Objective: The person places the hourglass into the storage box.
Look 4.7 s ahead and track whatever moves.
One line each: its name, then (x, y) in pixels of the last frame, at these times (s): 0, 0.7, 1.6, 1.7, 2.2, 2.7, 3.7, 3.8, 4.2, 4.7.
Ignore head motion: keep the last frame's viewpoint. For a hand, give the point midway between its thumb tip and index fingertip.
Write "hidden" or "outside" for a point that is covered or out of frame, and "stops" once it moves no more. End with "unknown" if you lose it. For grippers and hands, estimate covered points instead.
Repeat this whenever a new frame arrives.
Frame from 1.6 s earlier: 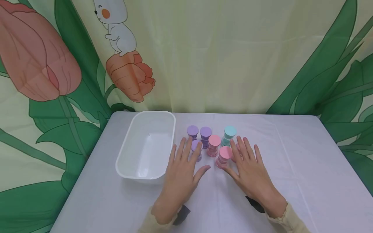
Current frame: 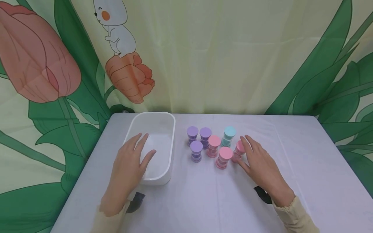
pink hourglass: (238, 151) (238, 151) (238, 151) (238, 151) (238, 151) (239, 151) (246, 141) (247, 140) (249, 134) (245, 128)
left hand: (152, 144) (137, 141) (124, 136) (123, 136) (125, 138) stops
right hand: (241, 151) (242, 151) (243, 149) (242, 149) (243, 149) (243, 149) (253, 138) (254, 137) (256, 133) (252, 127)

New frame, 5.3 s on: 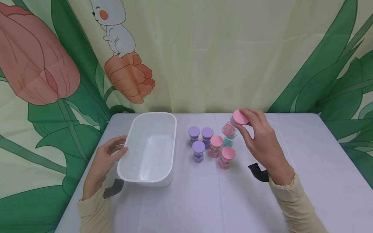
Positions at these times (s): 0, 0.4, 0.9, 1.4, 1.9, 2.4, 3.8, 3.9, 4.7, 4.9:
pink hourglass: (234, 123) (225, 122) (214, 121) (203, 120) (192, 121) (179, 122) (153, 119) (152, 119) (150, 119) (147, 120)
right hand: (241, 120) (231, 118) (219, 117) (206, 117) (194, 116) (180, 116) (151, 112) (150, 112) (145, 112) (143, 111)

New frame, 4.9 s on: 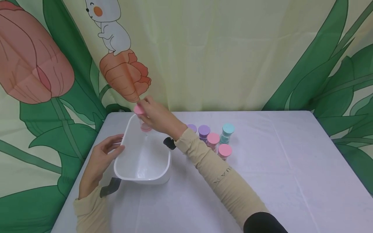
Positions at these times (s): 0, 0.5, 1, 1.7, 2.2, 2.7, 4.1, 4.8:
pink hourglass: (143, 118) (143, 122) (145, 126) (149, 133) stops
right hand: (139, 110) (138, 116) (142, 122) (148, 129) (146, 129) (145, 128) (158, 127) (179, 128)

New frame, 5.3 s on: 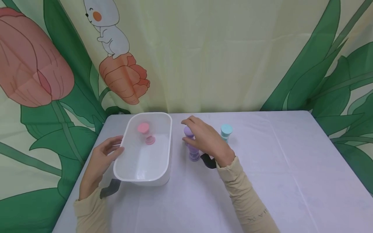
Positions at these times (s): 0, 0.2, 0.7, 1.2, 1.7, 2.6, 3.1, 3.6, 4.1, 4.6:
pink hourglass: (221, 156) (221, 156) (221, 156) (221, 156) (221, 156) (221, 156) (221, 156) (221, 154) (222, 151) (222, 147)
right hand: (185, 132) (188, 134) (200, 137) (210, 141) (217, 145) (224, 151) (223, 153) (223, 153) (225, 148) (224, 145)

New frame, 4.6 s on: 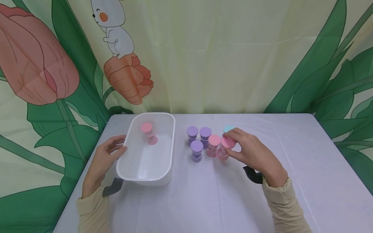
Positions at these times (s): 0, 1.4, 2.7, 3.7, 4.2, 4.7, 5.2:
pink hourglass: (225, 148) (220, 141) (200, 132) (183, 125) (175, 122) (170, 120) (164, 119)
right hand: (227, 146) (221, 138) (200, 130) (181, 124) (173, 121) (167, 119) (162, 118)

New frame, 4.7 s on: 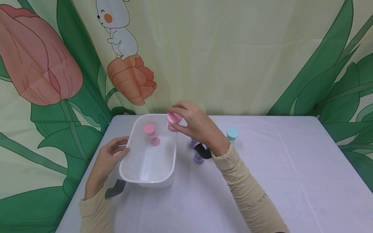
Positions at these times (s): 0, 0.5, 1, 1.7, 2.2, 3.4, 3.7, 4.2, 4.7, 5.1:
pink hourglass: (174, 122) (168, 120) (165, 122) (164, 124) (164, 127) (163, 133) stops
right hand: (170, 121) (166, 119) (162, 119) (160, 122) (160, 125) (161, 132) (162, 133) (162, 132) (162, 130) (163, 125)

